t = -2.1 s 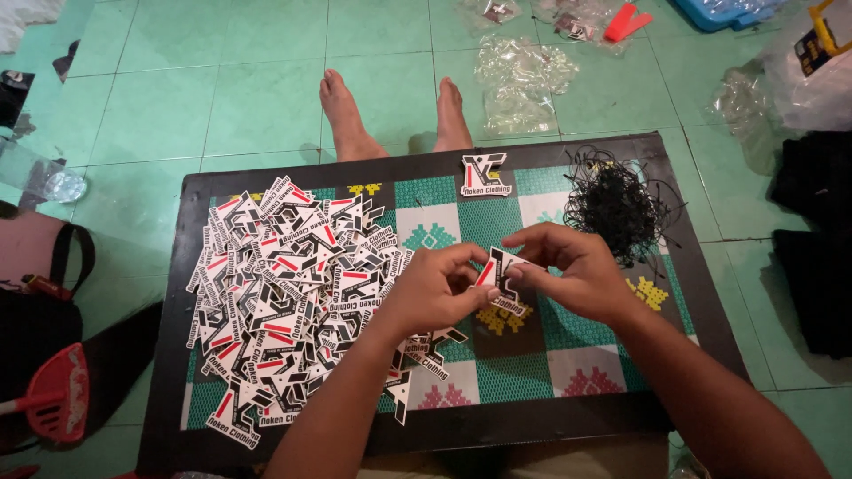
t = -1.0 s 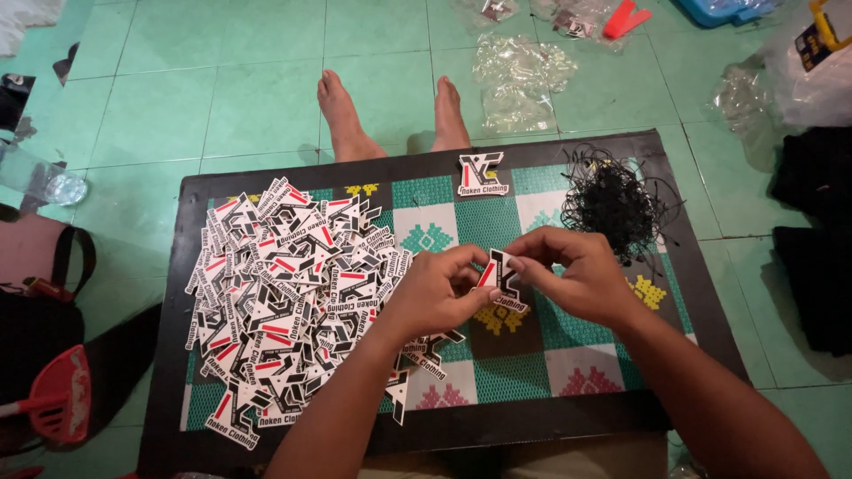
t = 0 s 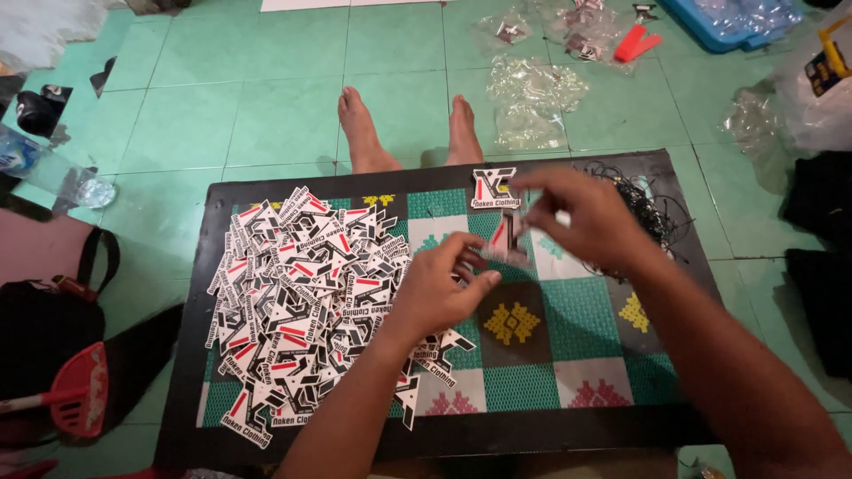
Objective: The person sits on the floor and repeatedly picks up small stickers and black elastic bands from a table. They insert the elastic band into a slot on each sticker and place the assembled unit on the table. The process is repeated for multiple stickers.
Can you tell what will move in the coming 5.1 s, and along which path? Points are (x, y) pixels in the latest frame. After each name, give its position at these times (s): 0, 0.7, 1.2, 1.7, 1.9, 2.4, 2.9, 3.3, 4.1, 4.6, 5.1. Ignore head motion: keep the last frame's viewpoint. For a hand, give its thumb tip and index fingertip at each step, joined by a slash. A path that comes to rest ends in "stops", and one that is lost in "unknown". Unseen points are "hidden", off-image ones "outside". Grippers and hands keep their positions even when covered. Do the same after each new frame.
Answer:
Noken Clothing logo sticker: (506, 239) (494, 193) (490, 193) (489, 196) (490, 193) (487, 187) (494, 179) stops
Noken Clothing logo sticker: hidden hidden hidden hidden hidden hidden (352, 226) (374, 215) (477, 240) (507, 244) (520, 259)
left hand: (494, 279)/(484, 248) (481, 278)/(477, 244) (486, 283)/(481, 246) (484, 283)/(483, 247) (484, 285)/(483, 248) (418, 240)/(411, 211) (333, 236)/(336, 212) (348, 227)/(337, 208) (486, 243)/(480, 238) (511, 250)/(506, 226) (521, 269)/(525, 237)
right hand: (532, 215)/(511, 181) (501, 170)/(482, 152) (492, 229)/(470, 167) (494, 205)/(474, 178) (494, 209)/(474, 180) (486, 208)/(468, 181) (363, 244)/(373, 219) (389, 224)/(396, 196) (593, 200)/(594, 191) (619, 202)/(617, 191) (634, 201)/(633, 187)

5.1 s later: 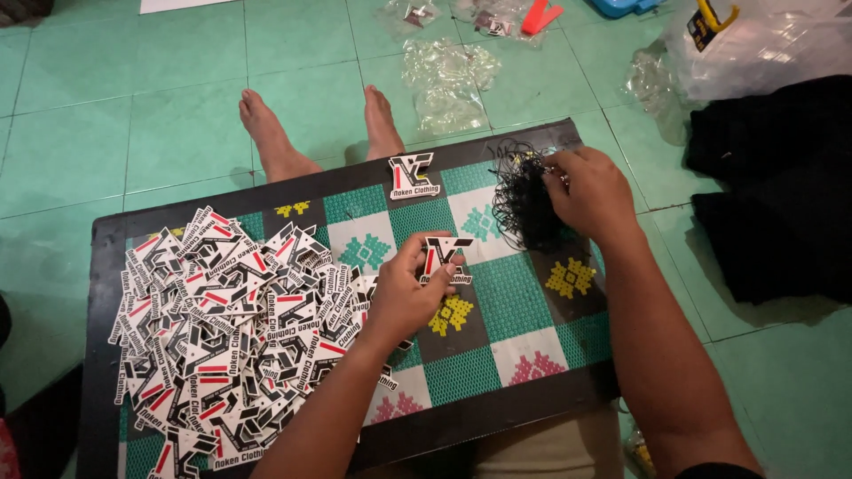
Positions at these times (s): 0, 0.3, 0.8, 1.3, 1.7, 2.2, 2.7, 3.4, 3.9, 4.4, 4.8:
thin black elastic band: hidden (547, 167) (538, 183) (482, 226) (467, 238) (450, 240) (452, 239) (454, 235) (448, 246) (444, 254) (450, 245)
left hand: (448, 270)/(448, 236) (448, 271)/(448, 237) (446, 264)/(447, 239) (445, 254)/(445, 236) (452, 262)/(451, 242) (448, 265)/(448, 242) (447, 263)/(444, 239) (449, 268)/(450, 237) (442, 266)/(435, 227) (445, 262)/(432, 254) (436, 253)/(431, 245)
right hand: (552, 180)/(549, 167) (555, 172)/(550, 164) (559, 178)/(552, 166) (491, 208)/(475, 213) (472, 219)/(455, 215) (460, 234)/(457, 231) (462, 230)/(461, 233) (463, 226)/(462, 227) (458, 235)/(458, 235) (459, 254)/(446, 245) (459, 238)/(455, 239)

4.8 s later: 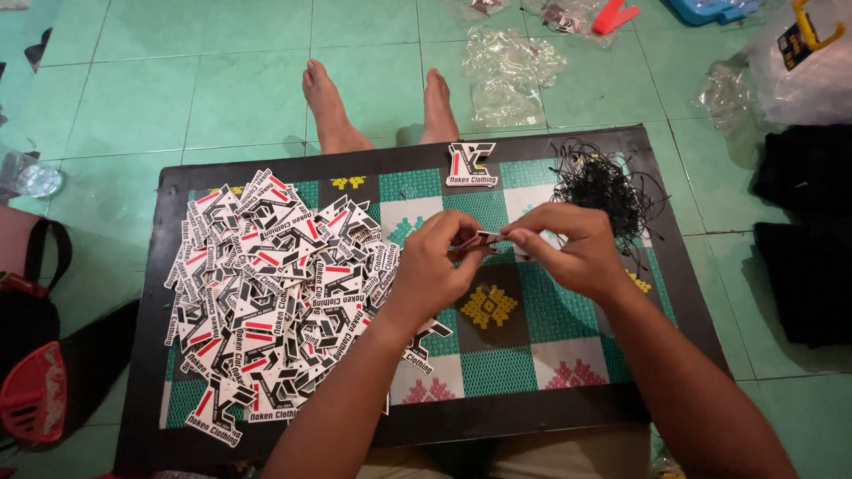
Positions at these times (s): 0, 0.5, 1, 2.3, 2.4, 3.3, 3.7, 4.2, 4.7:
Noken Clothing logo sticker: (481, 241) (491, 260) (486, 256) (482, 223) (483, 189) (463, 191) (467, 211) (472, 183) (475, 168)
thin black elastic band: (499, 237) (530, 208) (518, 215) hidden hidden hidden hidden hidden hidden
left hand: (482, 243)/(479, 234) (491, 267)/(483, 249) (485, 269)/(484, 225) (489, 250)/(455, 208) (481, 242)/(446, 204) (445, 215)/(422, 169) (469, 233)/(457, 197) (465, 234)/(432, 198) (471, 238)/(443, 201)
right hand: (510, 231)/(505, 232) (558, 182)/(557, 186) (540, 194)/(540, 193) (519, 200)/(506, 167) (515, 168)/(502, 137) (482, 192)/(477, 158) (491, 193)/(482, 166) (488, 164)/(475, 112) (487, 146)/(462, 113)

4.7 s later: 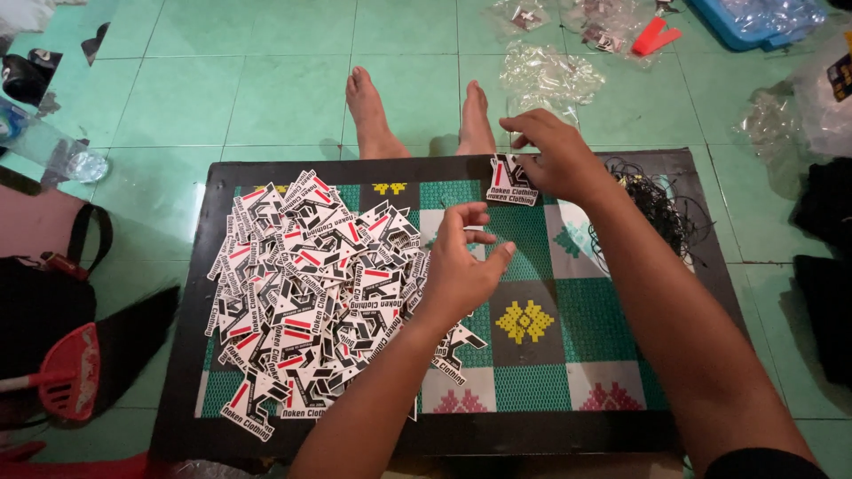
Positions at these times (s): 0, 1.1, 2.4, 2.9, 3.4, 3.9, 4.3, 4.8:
Noken Clothing logo sticker: hidden (403, 212) (474, 240) (475, 238) (478, 246) (495, 261) (503, 278) (501, 294)
thin black elastic band: hidden hidden hidden (650, 202) (524, 260) hidden hidden hidden
left hand: (507, 247)/(480, 209) (389, 193)/(385, 173) (474, 250)/(471, 236) (479, 249)/(468, 238) (470, 252)/(478, 248) (494, 274)/(489, 264) (503, 289)/(498, 278) (511, 301)/(504, 293)
right hand: (524, 158)/(502, 124) (420, 218)/(417, 207) (601, 241)/(613, 235) (671, 191)/(676, 190) (531, 260)/(533, 263) (527, 275)/(511, 250) (526, 268)/(502, 245) (508, 281)/(498, 260)

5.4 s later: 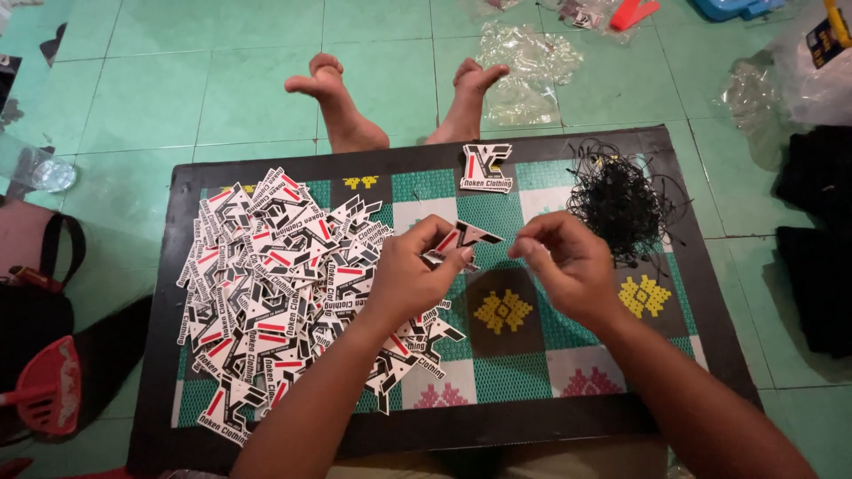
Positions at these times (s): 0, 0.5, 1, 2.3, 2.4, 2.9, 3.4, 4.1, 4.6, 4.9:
Noken Clothing logo sticker: (462, 245) (472, 253) (472, 259) (477, 264) (477, 264) (480, 269) (475, 260) (474, 257) (482, 267) (481, 269)
thin black elastic band: (510, 253) (499, 248) (496, 249) (494, 259) (495, 260) (497, 268) (512, 233) (511, 235) stops
left hand: (469, 256)/(460, 249) (474, 265)/(470, 256) (480, 271)/(476, 260) (490, 276)/(485, 262) (488, 274)/(485, 263) (485, 272)/(487, 269) (476, 272)/(472, 264) (470, 273)/(464, 261) (480, 282)/(475, 270) (478, 283)/(474, 272)
right hand: (520, 245)/(521, 236) (508, 250)/(510, 236) (506, 251)/(508, 241) (501, 260)/(503, 254) (500, 263)/(501, 258) (506, 271)/(494, 256) (548, 216)/(543, 209) (526, 235)/(525, 219) (515, 278)/(491, 232) (521, 278)/(495, 231)

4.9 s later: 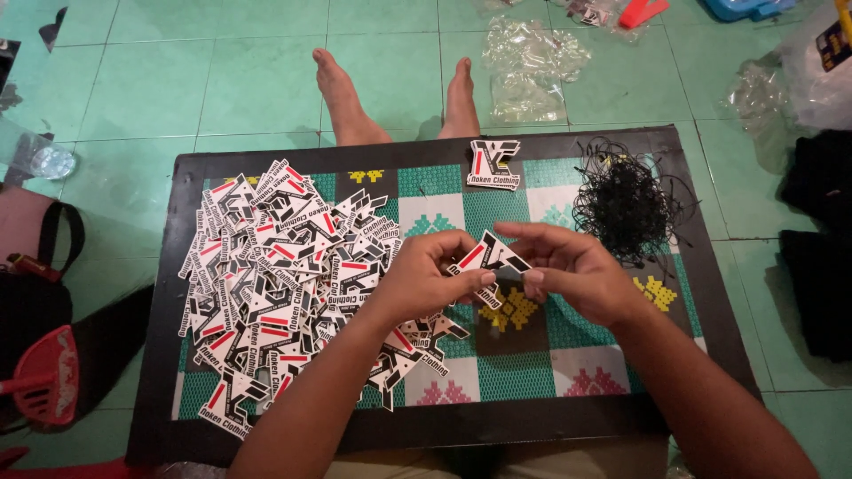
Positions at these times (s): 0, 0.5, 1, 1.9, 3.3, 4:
Noken Clothing logo sticker: (489, 266) (492, 266) (500, 268) (498, 165) (501, 175) (491, 176)
left hand: (486, 281)/(481, 269) (484, 280)/(483, 266) (492, 286)/(486, 276) (479, 256)/(453, 205) (451, 242)/(435, 199) (414, 215)/(391, 179)
right hand: (529, 277)/(503, 228) (524, 269)/(519, 214) (522, 257)/(530, 187) (517, 138)/(499, 80) (518, 207)/(494, 153) (483, 205)/(478, 158)

